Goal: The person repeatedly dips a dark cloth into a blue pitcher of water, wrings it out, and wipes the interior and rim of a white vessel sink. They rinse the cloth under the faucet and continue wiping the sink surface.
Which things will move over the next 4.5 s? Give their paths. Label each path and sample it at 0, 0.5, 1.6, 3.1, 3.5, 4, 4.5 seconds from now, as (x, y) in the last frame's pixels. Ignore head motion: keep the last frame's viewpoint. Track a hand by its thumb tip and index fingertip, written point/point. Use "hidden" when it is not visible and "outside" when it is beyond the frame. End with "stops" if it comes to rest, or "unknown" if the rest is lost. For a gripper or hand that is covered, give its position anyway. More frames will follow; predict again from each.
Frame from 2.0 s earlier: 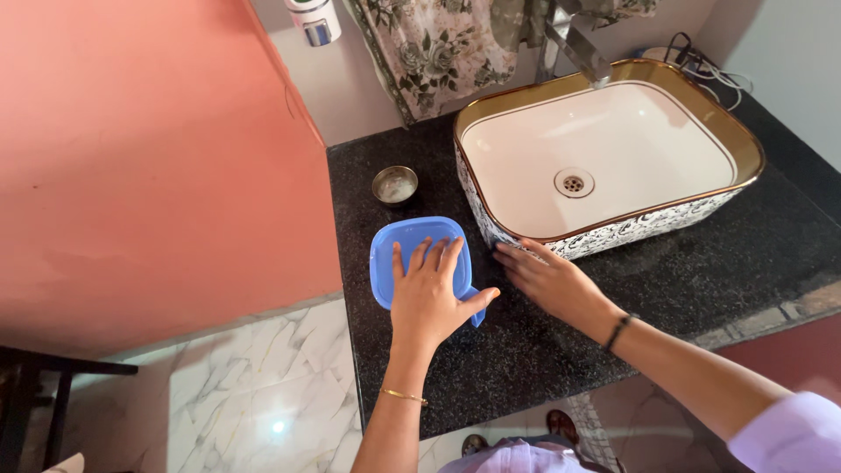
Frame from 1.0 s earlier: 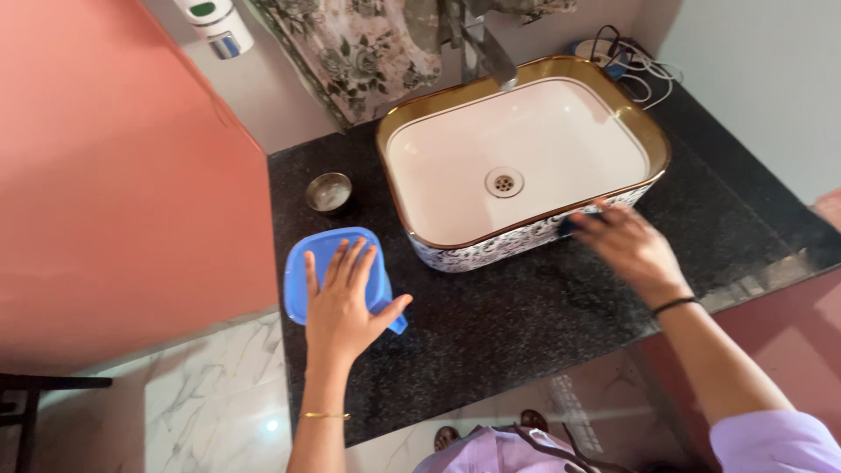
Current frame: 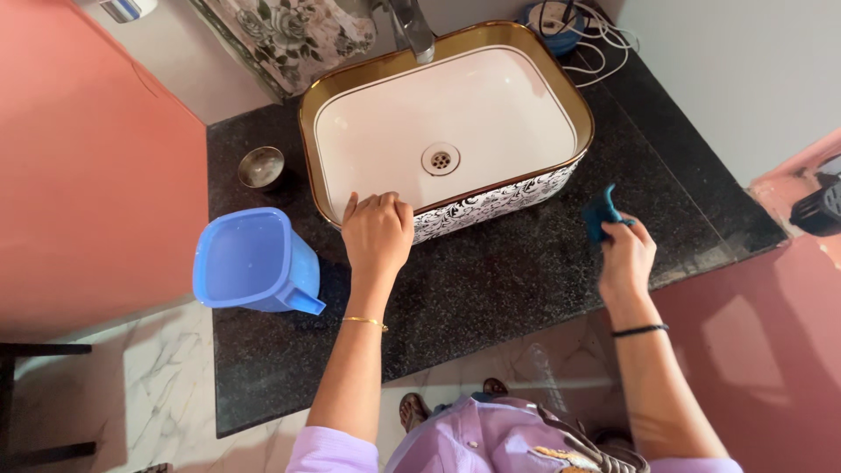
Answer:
dark teal scrubbing cloth: (602, 215) (565, 234) (455, 198) (423, 213) (344, 141) (355, 95) (324, 155)
left hand: (397, 200)/(396, 201) (399, 200)/(395, 205) (398, 202)/(394, 228) (341, 211)/(305, 171) (341, 214)/(309, 168) (338, 212)/(298, 173) (342, 208)/(279, 179)
right hand: (605, 226)/(606, 213) (574, 228)/(569, 217) (456, 200)/(456, 198) (422, 203)/(415, 204) (353, 145)/(353, 134) (360, 110)/(362, 101) (343, 162)/(323, 158)

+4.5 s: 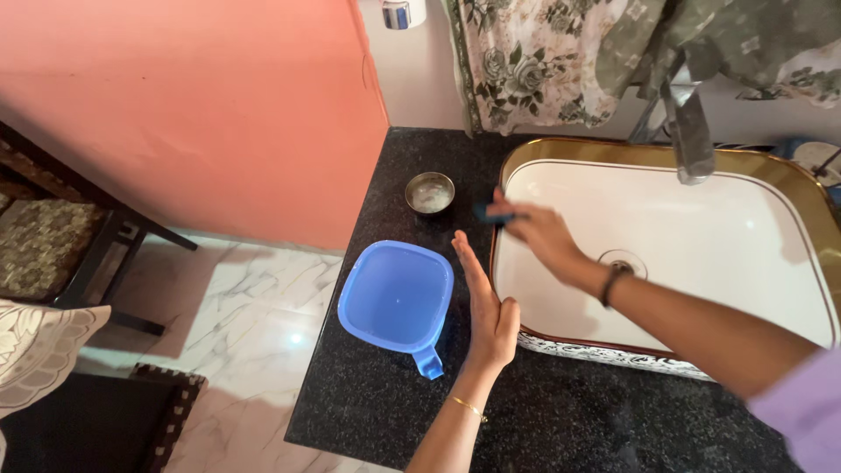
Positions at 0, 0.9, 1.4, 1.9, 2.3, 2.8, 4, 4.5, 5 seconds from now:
dark teal scrubbing cloth: (495, 214) (507, 188) (551, 318) (630, 361) (606, 348) (583, 347) outside (839, 322) outside
left hand: (508, 297)/(459, 242) (510, 304)/(490, 242) (496, 288)/(488, 240) (540, 312)/(540, 260) (577, 278)/(579, 246) (574, 285)/(567, 264) (594, 310)/(570, 278) (601, 315)/(568, 282) (601, 314)/(568, 285)
right hand: (514, 230)/(493, 216) (510, 193)/(503, 177) (552, 311)/(529, 303) (631, 361)/(613, 346) (617, 368)/(610, 343) (608, 371)/(593, 354) outside outside outside

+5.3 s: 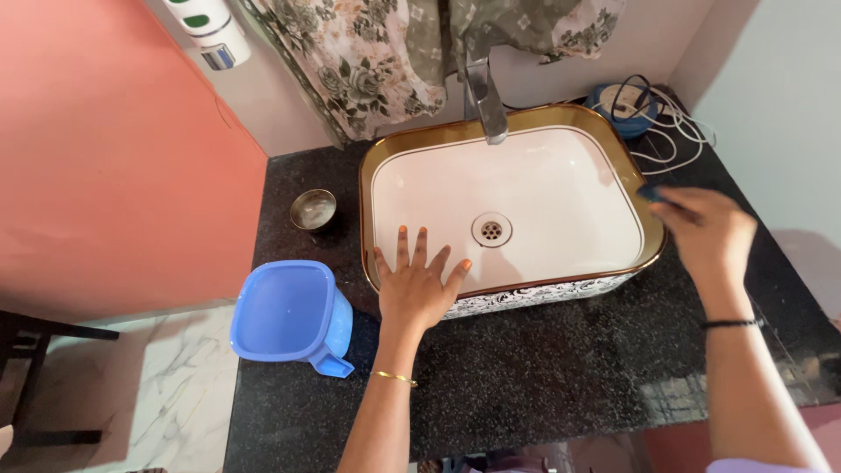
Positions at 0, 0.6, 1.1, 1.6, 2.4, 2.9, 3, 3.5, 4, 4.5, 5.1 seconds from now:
dark teal scrubbing cloth: (650, 193) (590, 161) (574, 181) (505, 183) (462, 181) (433, 180) (409, 188) (399, 197) (436, 216) (476, 236) (526, 244)
left hand: (468, 264)/(447, 248) (468, 261)/(449, 246) (459, 257)/(445, 242) (447, 263)/(444, 239) (446, 263)/(435, 239) (443, 262)/(422, 218) (444, 262)/(421, 217) (445, 249)/(415, 211) (453, 255)/(406, 209) (459, 249)/(433, 230) (441, 261)/(433, 243)
right hand: (660, 209)/(669, 192) (599, 166)/(599, 169) (576, 177)/(585, 167) (506, 180)/(512, 177) (537, 162)/(541, 167) (432, 184)/(450, 167) (415, 190)/(420, 172) (401, 212)/(396, 196) (464, 287)/(467, 283) (486, 234)/(472, 232) (532, 239)/(518, 242)

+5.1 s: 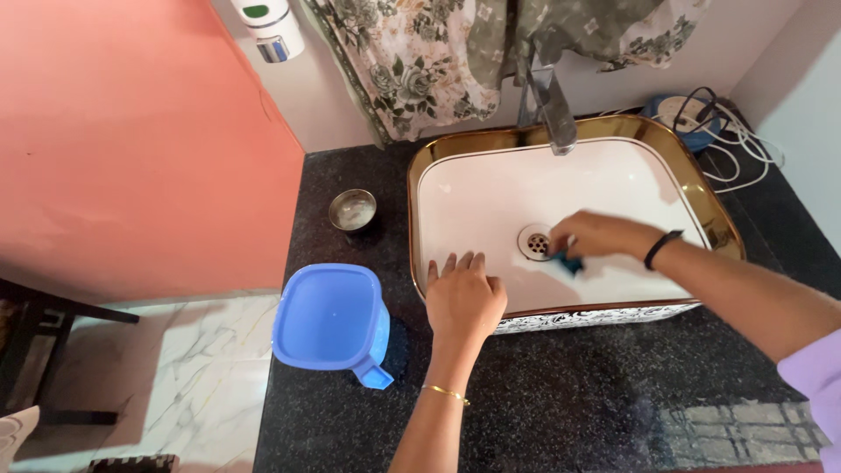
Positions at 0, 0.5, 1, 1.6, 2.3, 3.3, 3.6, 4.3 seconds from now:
dark teal scrubbing cloth: (568, 259) (589, 215) (543, 217) (572, 236) (595, 198) (624, 231) (632, 286) (642, 267)
right hand: (574, 255)/(559, 256) (592, 208)/(585, 211) (549, 216)/(534, 217) (574, 242)/(562, 230) (603, 207)/(587, 197) (641, 232)/(631, 232) (645, 296)/(641, 286) (633, 249)/(637, 249)

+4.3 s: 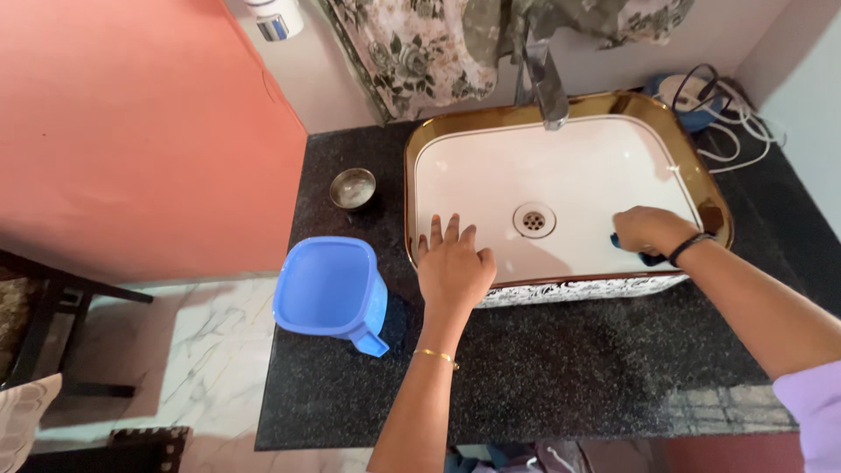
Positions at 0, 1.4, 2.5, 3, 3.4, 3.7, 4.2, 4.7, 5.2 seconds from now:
dark teal scrubbing cloth: (637, 251) (577, 265) (540, 258) (627, 254) (548, 276) (571, 267) (592, 256) (587, 119) (562, 142)
right hand: (629, 233)/(634, 233) (589, 264)/(576, 261) (555, 250)/(547, 256) (640, 250)/(643, 257) (539, 280)/(549, 272) (586, 280)/(574, 261) (602, 265)/(611, 243) (579, 129)/(596, 119) (550, 151)/(563, 148)

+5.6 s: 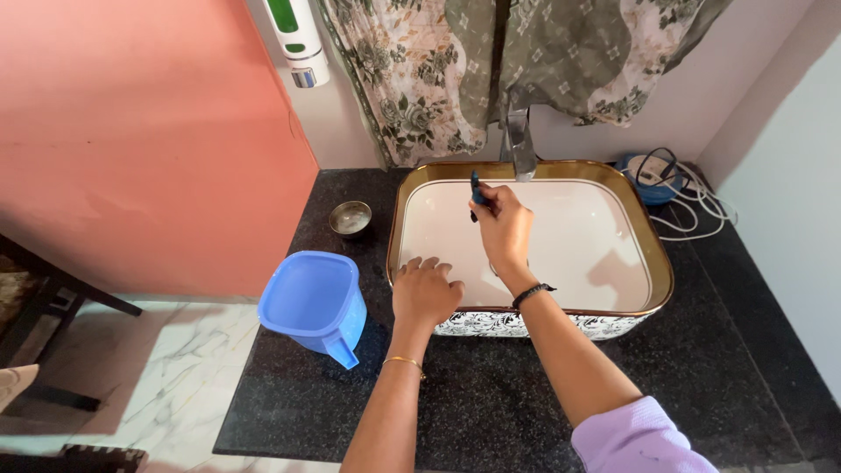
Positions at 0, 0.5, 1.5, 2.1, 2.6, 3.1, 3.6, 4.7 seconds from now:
dark teal scrubbing cloth: (477, 194) (538, 181) (543, 166) (542, 177) (559, 171) (520, 204) (527, 199) (548, 192)
right hand: (478, 205)/(488, 197) (542, 184)/(556, 171) (531, 184)/(549, 152) (535, 184)/(547, 159) (552, 176)/(560, 154) (528, 209)/(515, 193) (529, 206)/(517, 192) (540, 191)/(540, 172)

